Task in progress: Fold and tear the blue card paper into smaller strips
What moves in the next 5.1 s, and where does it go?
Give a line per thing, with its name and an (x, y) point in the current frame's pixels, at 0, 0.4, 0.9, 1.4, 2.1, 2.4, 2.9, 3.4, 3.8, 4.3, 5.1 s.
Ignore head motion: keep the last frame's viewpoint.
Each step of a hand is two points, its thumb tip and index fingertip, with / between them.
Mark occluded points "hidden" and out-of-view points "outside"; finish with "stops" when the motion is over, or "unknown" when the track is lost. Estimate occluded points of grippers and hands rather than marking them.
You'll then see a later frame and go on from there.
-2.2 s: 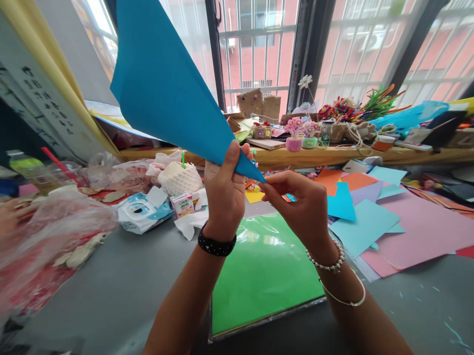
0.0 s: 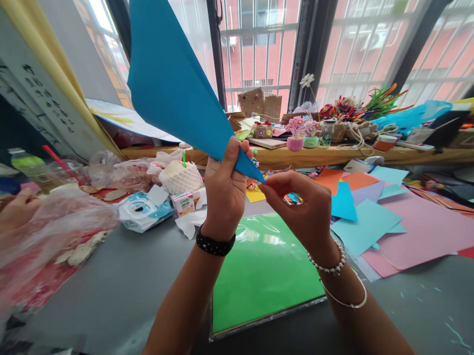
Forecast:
large folded blue card paper: (178, 89) (177, 90) (178, 90) (187, 93) (194, 93) (189, 88) (254, 104) (266, 157) (263, 161) stops
left hand: (233, 138)/(230, 139) (235, 139)/(233, 141) (237, 141)/(234, 140) (245, 142)/(245, 142) (267, 152)/(254, 135) (267, 151)/(252, 138) (285, 175)/(269, 156) (269, 205)/(264, 189) (267, 207)/(262, 192) (267, 209)/(260, 192) (268, 209)/(261, 197)
right hand: (264, 189)/(265, 188) (266, 188)/(266, 191) (255, 193)/(260, 188) (262, 186)/(265, 187) (270, 178)/(273, 183) (269, 178)/(271, 184) (291, 160)/(283, 167) (277, 174)/(280, 182) (275, 177)/(278, 187) stops

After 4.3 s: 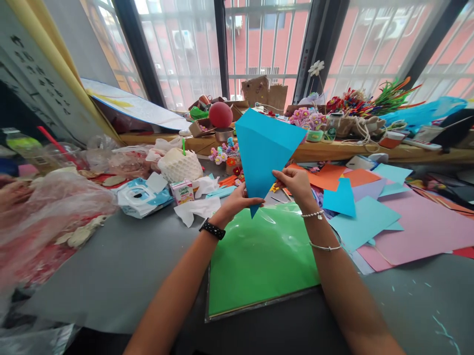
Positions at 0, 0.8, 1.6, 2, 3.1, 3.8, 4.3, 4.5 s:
large folded blue card paper: (264, 150) (261, 148) (267, 143) (272, 143) (278, 144) (255, 147) (254, 152) (251, 153)
left hand: (266, 200)/(260, 182) (267, 200)/(260, 188) (267, 203)/(265, 196) (268, 205)/(265, 198) (267, 207)/(261, 198) (255, 186)/(253, 179) stops
right hand: (274, 171)/(277, 180) (272, 170)/(277, 178) (275, 167)/(280, 175) (279, 165)/(284, 175) (282, 163)/(287, 172) (274, 167)/(277, 176) (278, 166)/(279, 171) (277, 166)/(278, 172)

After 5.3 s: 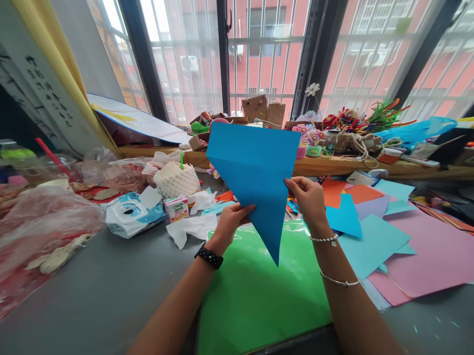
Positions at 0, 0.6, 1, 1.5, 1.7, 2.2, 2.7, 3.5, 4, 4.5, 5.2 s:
large folded blue card paper: (258, 173) (248, 175) (218, 169) (194, 170) (185, 170) (192, 174) (190, 177) (196, 182) (259, 187) (290, 192) (298, 201)
left hand: (256, 206)/(256, 203) (259, 206)/(258, 200) (253, 202)/(251, 197) (246, 197)/(240, 189) (242, 195)/(238, 188) (238, 195)/(236, 192) (236, 197)/(235, 191) (239, 195)/(241, 189) (295, 256)/(303, 251) (287, 152)/(286, 151) (283, 152)/(279, 153)
right hand: (286, 180)/(285, 184) (274, 189)/(275, 192) (266, 199)/(268, 203) (260, 205)/(262, 209) (259, 208)/(261, 212) (263, 207)/(264, 207) (265, 209)/(266, 209) (264, 202)/(264, 199) (317, 146)/(314, 147) (318, 118)/(305, 117) (299, 154)/(289, 158)

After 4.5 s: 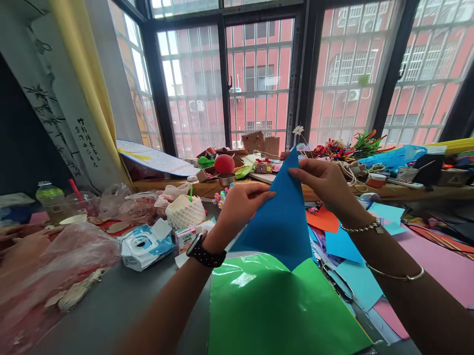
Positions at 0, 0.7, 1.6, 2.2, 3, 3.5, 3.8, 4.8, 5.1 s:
large folded blue card paper: (280, 222) (287, 229) (290, 235) (289, 237) (283, 230) (284, 232) (288, 239) (303, 253) (315, 263)
left hand: (275, 193)/(275, 191) (272, 194)/(271, 192) (270, 193)/(269, 193) (272, 194)/(269, 197) (273, 186)/(274, 184) (278, 184)/(276, 185) (277, 184)/(277, 185) (280, 180)/(276, 182) (282, 184)/(280, 182)
right hand: (292, 172)/(285, 169) (283, 194)/(279, 195) (286, 202)/(285, 202) (287, 201)/(282, 200) (286, 192)/(283, 192) (287, 188)/(285, 188) (288, 185)/(288, 189) (288, 186)/(285, 188) (288, 189)/(286, 194)

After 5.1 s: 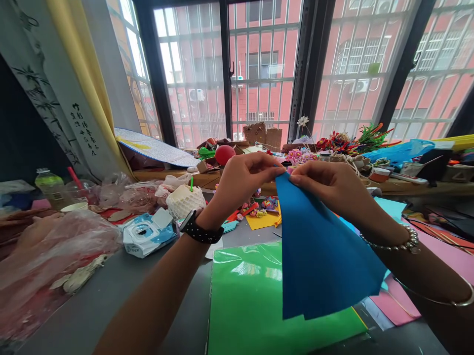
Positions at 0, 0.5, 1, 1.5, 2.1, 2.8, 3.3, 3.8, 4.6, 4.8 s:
large folded blue card paper: (320, 254) (332, 265) (335, 272) (333, 269) (333, 268) (334, 269) (337, 271) (324, 257) (309, 242) (300, 240)
left hand: (287, 173)/(284, 171) (286, 172)/(282, 175) (283, 173)/(284, 171) (280, 172)/(283, 170) (279, 168)/(282, 165) (278, 166)/(279, 173) (283, 170)/(273, 182) (288, 185)/(271, 200) (282, 224)/(280, 225) (276, 222)/(274, 223)
right hand: (293, 178)/(290, 184) (292, 182)/(289, 189) (295, 185)/(292, 192) (295, 184)/(293, 191) (297, 183)/(294, 191) (294, 186)/(291, 193) (293, 187)/(290, 194) (294, 184)/(291, 189) (297, 181)/(297, 185) (298, 195)/(297, 200)

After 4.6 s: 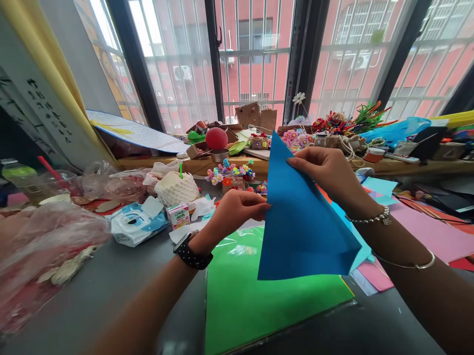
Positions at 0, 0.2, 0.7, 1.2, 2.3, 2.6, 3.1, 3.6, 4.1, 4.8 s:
large folded blue card paper: (302, 225) (293, 222) (300, 241) (290, 233) (274, 279) (269, 288) (267, 284) (267, 283) (264, 284) (250, 291)
left hand: (274, 208)/(273, 209) (268, 205)/(266, 207) (270, 211)/(266, 214) (267, 208)/(266, 211) (245, 249)/(239, 251) (242, 255)/(234, 256) (243, 254)/(234, 256) (242, 254)/(234, 256) (238, 255)/(230, 257) (224, 258)/(214, 261)
right hand: (290, 161)/(290, 166) (291, 176)/(290, 182) (295, 182)/(296, 186) (295, 197)/(299, 199) (275, 232)/(276, 228) (264, 264)/(258, 241) (291, 273)/(280, 254) (321, 296)/(305, 275) (338, 272)/(328, 254) (299, 219)/(292, 221)

